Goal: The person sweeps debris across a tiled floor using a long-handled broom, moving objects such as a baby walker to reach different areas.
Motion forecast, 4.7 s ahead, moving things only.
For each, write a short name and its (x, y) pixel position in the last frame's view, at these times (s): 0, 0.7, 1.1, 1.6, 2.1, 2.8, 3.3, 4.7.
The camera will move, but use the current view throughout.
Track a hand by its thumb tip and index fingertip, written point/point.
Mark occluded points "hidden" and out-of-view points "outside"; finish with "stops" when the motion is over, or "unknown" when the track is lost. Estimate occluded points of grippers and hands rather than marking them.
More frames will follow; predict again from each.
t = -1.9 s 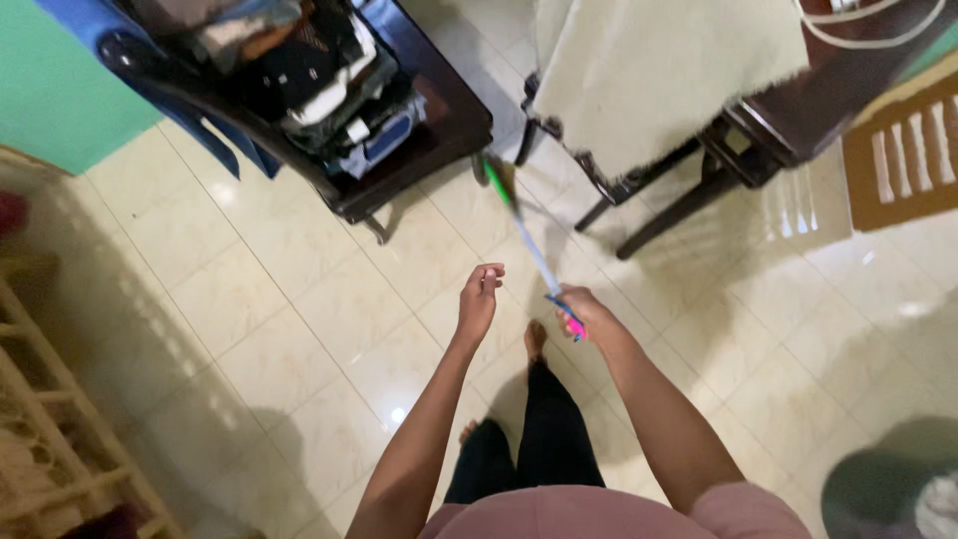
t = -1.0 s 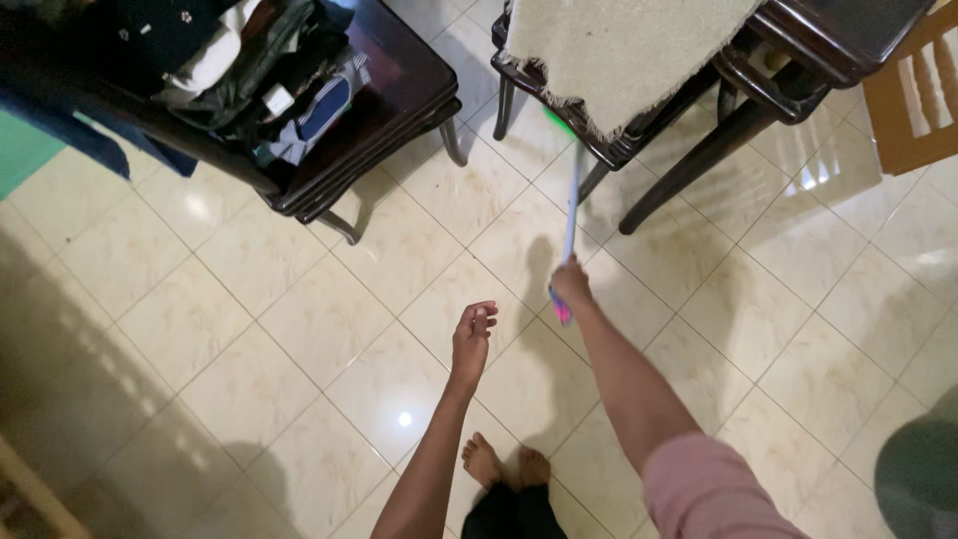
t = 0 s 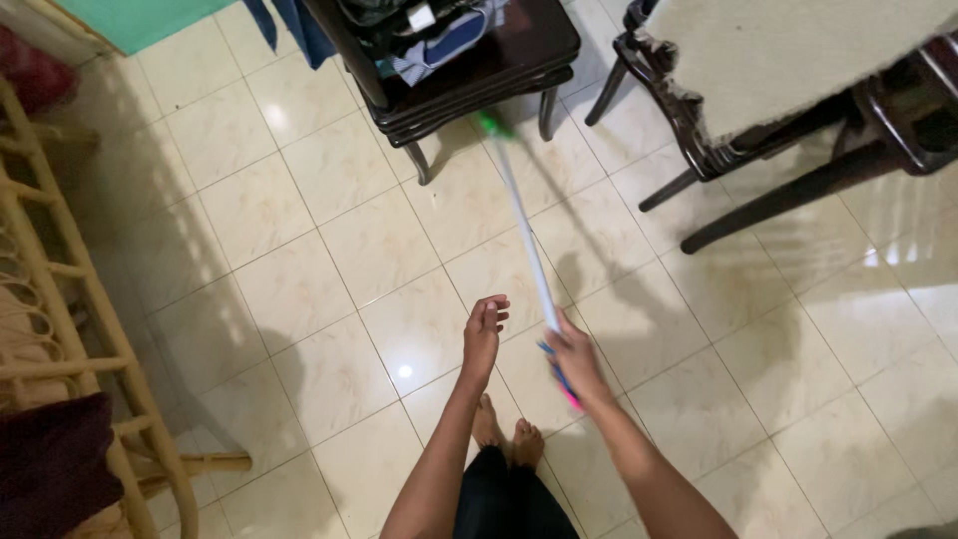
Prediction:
long-handled broom with green head: (525, 235) (467, 179) (518, 203) (626, 238) (612, 296) (591, 245) (381, 336) (216, 172)
left hand: (491, 304)/(504, 300) (452, 278)/(467, 276) (484, 287)/(498, 283) (519, 302)/(534, 298) (543, 328)/(556, 325) (524, 319)/(537, 316) (436, 339)/(452, 330) (149, 261)/(175, 253)
right hand: (549, 331)/(557, 308) (537, 230)/(522, 227) (523, 256)/(520, 246) (672, 339)/(665, 314) (714, 374)/(718, 398) (584, 306)/(578, 294) (490, 374)/(476, 362) (262, 242)/(261, 244)

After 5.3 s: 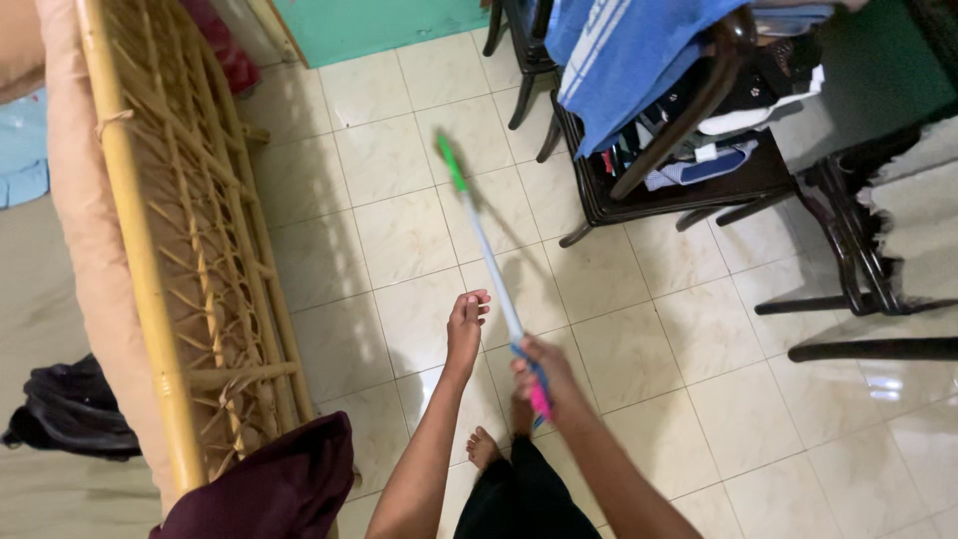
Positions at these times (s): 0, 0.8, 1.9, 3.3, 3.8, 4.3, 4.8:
long-handled broom with green head: (488, 258) (564, 261) (567, 374) (377, 243) (494, 71) (476, 25) (408, 48)
left hand: (472, 297)/(486, 296) (466, 323)/(480, 321) (554, 390)/(560, 384) (378, 234)/(389, 228) (377, 161)/(389, 161) (407, 85)/(418, 86) (368, 98)/(379, 98)
right hand: (525, 341)/(517, 340) (557, 319)/(556, 313) (569, 432)/(569, 432) (453, 279)/(443, 273) (487, 121)/(487, 127) (500, 82)/(500, 81) (477, 79)/(472, 77)

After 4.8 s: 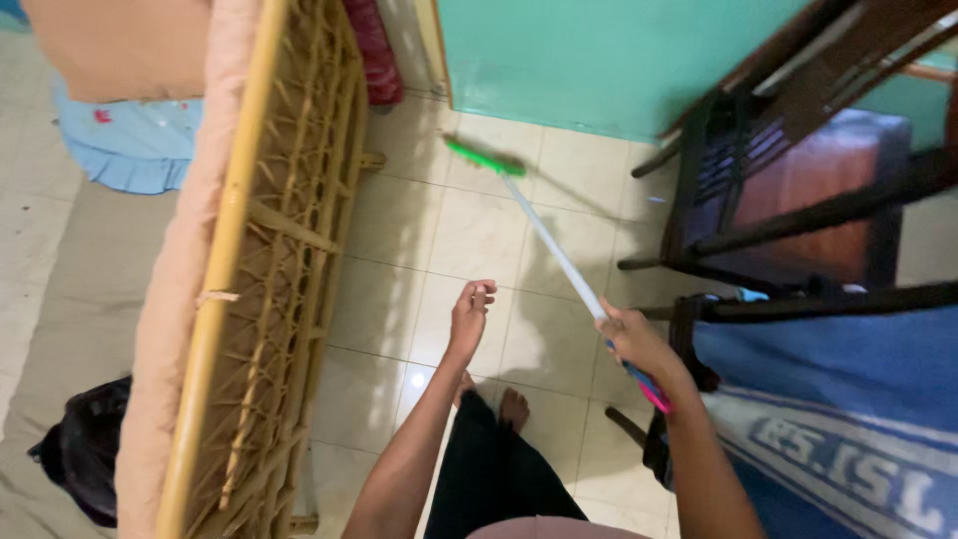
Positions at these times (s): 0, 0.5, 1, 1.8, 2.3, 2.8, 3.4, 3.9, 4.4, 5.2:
long-handled broom with green head: (549, 243) (481, 213) (423, 180) (494, 192) (500, 213) (498, 239) (436, 329) (555, 331) (395, 456) (617, 273)
left hand: (481, 288)/(493, 287) (425, 281)/(439, 278) (408, 279)/(421, 275) (421, 294)/(434, 289) (432, 320)/(445, 313) (462, 311)/(475, 304) (437, 388)/(450, 378) (435, 442)/(449, 431) (423, 447)/(438, 433) (469, 359)/(482, 350)
right hand: (601, 322)/(598, 302) (526, 257)/(523, 250) (472, 216)/(468, 205) (502, 250)/(509, 240) (532, 273)/(535, 249) (569, 294)/(563, 282) (494, 356)/(490, 358) (535, 384)/(537, 385) (488, 472)/(499, 475) (582, 290)/(584, 295)

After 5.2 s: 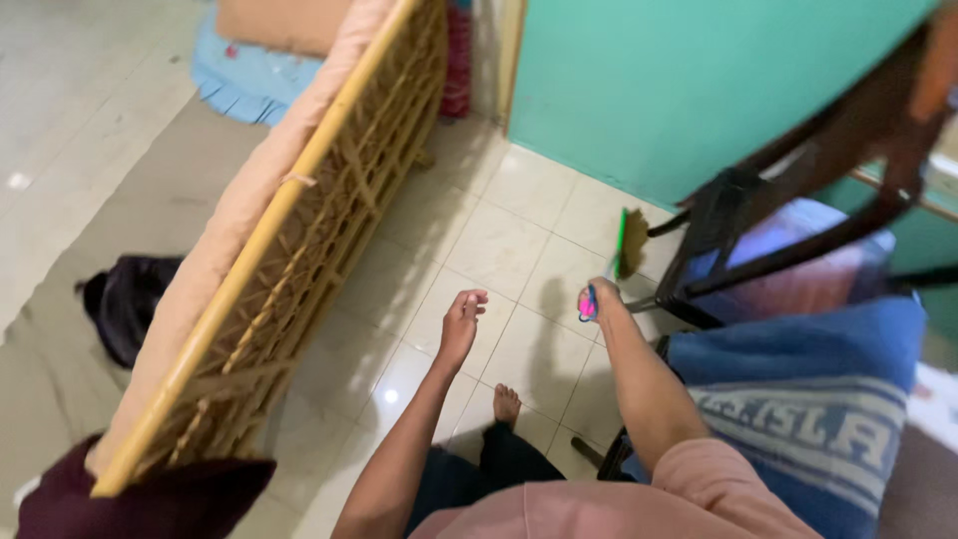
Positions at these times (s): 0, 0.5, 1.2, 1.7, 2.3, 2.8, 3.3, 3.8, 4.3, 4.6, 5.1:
long-handled broom with green head: (614, 269) (444, 225) (353, 260) (360, 332) (548, 377) (413, 413) (560, 470) outside outside outside outside
left hand: (473, 296)/(484, 295) (433, 262)/(438, 257) (346, 265)/(351, 255) (379, 369)/(372, 361) (530, 413)/(520, 415) (544, 389)/(533, 391) (522, 466)/(513, 469) (470, 520)/(461, 520) outside outside outside
right hand: (580, 279)/(581, 283) (490, 226)/(499, 231) (368, 258)/(370, 254) (370, 304)/(373, 290) (518, 337)/(520, 332) (455, 375)/(456, 364) (514, 434)/(513, 429) (385, 499)/(387, 490) outside outside outside

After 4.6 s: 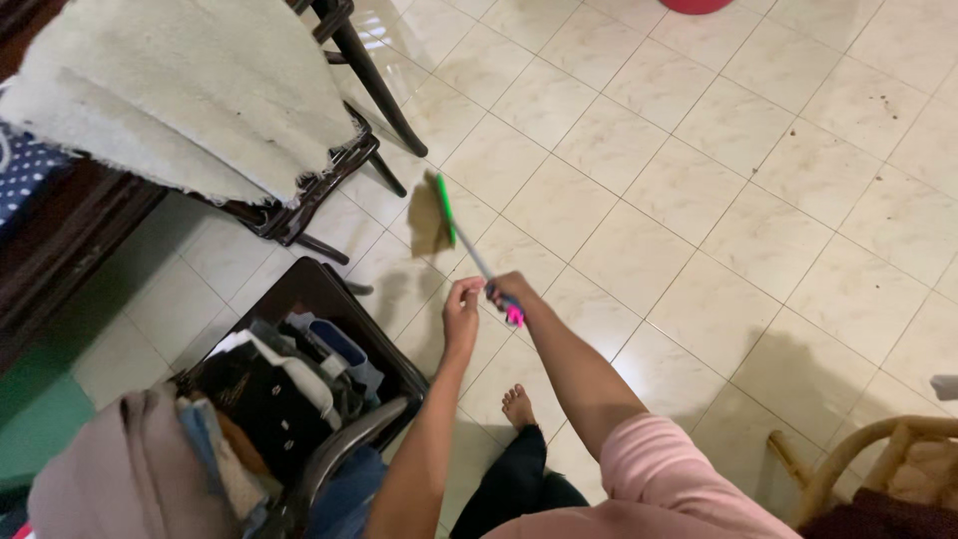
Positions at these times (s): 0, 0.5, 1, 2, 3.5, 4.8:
long-handled broom with green head: (470, 250) (643, 266) (581, 211) (710, 121) outside outside
left hand: (476, 290)/(482, 285) (541, 267)/(549, 262) (542, 251)/(550, 247) (590, 132)/(597, 130) outside outside
right hand: (487, 282)/(489, 291) (651, 310)/(650, 314) (596, 275)/(599, 282) (664, 168)/(673, 175) outside outside

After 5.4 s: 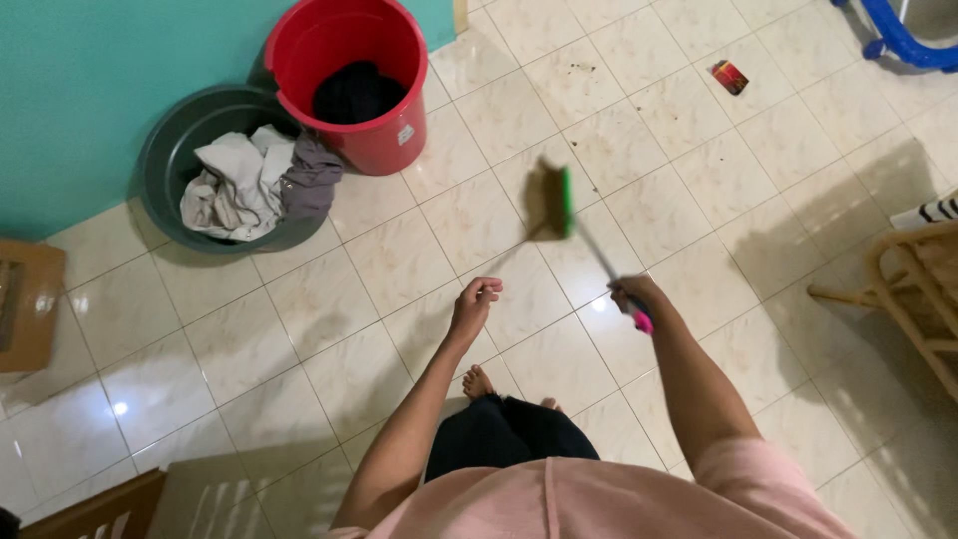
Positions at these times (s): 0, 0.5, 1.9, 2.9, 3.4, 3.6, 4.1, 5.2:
long-handled broom with green head: (594, 250) (481, 259) (627, 144) (552, 33) (520, 16) outside (588, 24) (491, 138)
left hand: (489, 287)/(497, 284) (470, 265)/(478, 262) (506, 169)/(512, 167) (457, 27)/(466, 31) (463, 2)/(471, 8) outside/(481, 2) outside/(519, 3) (489, 55)/(499, 62)
right hand: (606, 293)/(597, 282) (536, 299)/(531, 299) (607, 174)/(610, 178) (549, 87)/(548, 92) (528, 49)/(524, 50) (536, 32)/(540, 34) (583, 61)/(584, 58) (522, 174)/(518, 177)

